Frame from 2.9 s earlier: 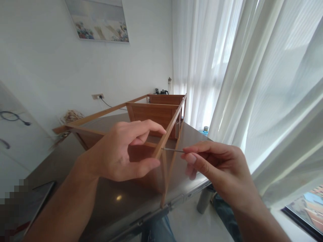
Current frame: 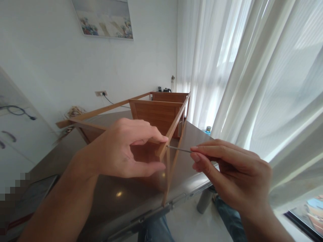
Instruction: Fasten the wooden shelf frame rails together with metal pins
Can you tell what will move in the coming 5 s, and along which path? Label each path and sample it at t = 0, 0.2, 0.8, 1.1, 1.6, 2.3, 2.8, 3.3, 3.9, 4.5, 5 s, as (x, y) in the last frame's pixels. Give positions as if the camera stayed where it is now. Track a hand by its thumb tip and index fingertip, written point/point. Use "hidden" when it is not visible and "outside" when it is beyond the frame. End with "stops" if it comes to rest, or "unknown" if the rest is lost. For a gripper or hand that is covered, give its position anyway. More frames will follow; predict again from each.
right hand: (194, 158)/(193, 155) (194, 158)/(193, 153) (195, 163)/(192, 158) (196, 165)/(191, 155) (195, 166)/(191, 154) (194, 160)/(191, 152) (195, 153)/(192, 145) (199, 156)/(193, 148) (194, 155)/(192, 145) (193, 157)/(193, 149) (192, 156)/(192, 150)

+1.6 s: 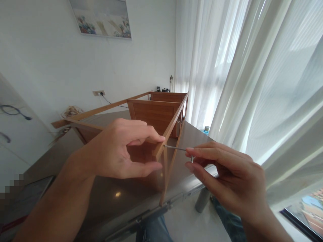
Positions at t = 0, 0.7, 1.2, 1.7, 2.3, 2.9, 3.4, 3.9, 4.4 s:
right hand: (192, 166)/(188, 154) (191, 159)/(187, 151) (192, 153)/(189, 144) (196, 156)/(190, 148) (190, 155)/(189, 144) (190, 156)/(189, 149) stops

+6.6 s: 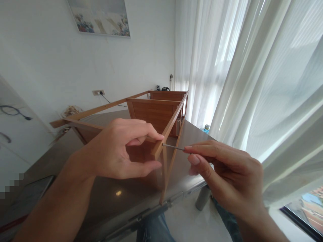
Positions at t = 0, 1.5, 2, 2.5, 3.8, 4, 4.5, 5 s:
wooden shelf frame: (151, 120) hidden hidden (159, 122) (155, 121) (154, 121) (158, 120) (154, 121)

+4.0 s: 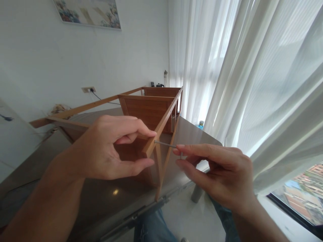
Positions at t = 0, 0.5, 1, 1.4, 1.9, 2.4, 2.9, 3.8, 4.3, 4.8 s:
right hand: (182, 162)/(178, 149) (180, 162)/(178, 147) (179, 160)/(178, 146) (179, 155)/(179, 145) (180, 149)/(179, 138) (183, 152)/(179, 139) (183, 150)/(180, 135) (177, 148)/(179, 140) (176, 149)/(179, 144) (175, 151)/(178, 147)

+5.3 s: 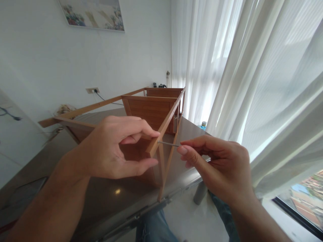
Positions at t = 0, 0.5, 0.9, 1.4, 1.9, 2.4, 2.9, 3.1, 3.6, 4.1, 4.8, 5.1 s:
metal hex key: (171, 144) (170, 144) (170, 144) (170, 144) (172, 143) (193, 204) (203, 239) (197, 226) outside outside (198, 234) (196, 235)
left hand: (150, 156)/(158, 139) (150, 157)/(158, 139) (151, 157)/(159, 139) (150, 157)/(158, 139) (151, 156)/(160, 138) (98, 94)/(110, 95) (136, 239)/(142, 233) (168, 236)/(178, 228) outside/(192, 218) outside (163, 191)/(159, 190) (160, 194)/(159, 196)
right hand: (179, 150)/(181, 150) (179, 149)/(181, 152) (178, 149)/(182, 152) (179, 151)/(183, 155) (185, 150)/(184, 146) (195, 203)/(188, 209) (203, 233)/(198, 232) outside/(198, 240) outside outside (199, 228)/outside (197, 231)/outside

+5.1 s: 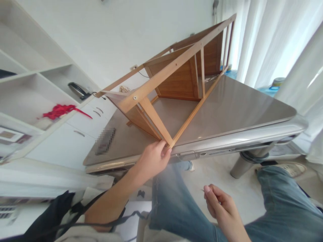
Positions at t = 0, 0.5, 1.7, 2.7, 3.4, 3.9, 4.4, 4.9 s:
wooden shelf frame: (167, 86) (167, 80) (167, 51) (171, 47) (171, 48) stops
metal hex key: (203, 190) (189, 175) (157, 120) (149, 114) (149, 117) (150, 119) (147, 121) (148, 117)
left hand: (169, 149)/(169, 151) (159, 145)/(158, 149) (144, 117)/(145, 113) (135, 112)/(138, 110) (140, 114)/(141, 111) (146, 119)/(145, 116) (146, 118)/(143, 116) (141, 115)/(140, 113)
right hand: (204, 188)/(207, 203) (189, 177)/(192, 186) (161, 123)/(162, 125) (149, 116)/(150, 118) (147, 115)/(146, 118) (148, 118)/(146, 122) (148, 121)/(148, 126) (148, 120)/(148, 123)

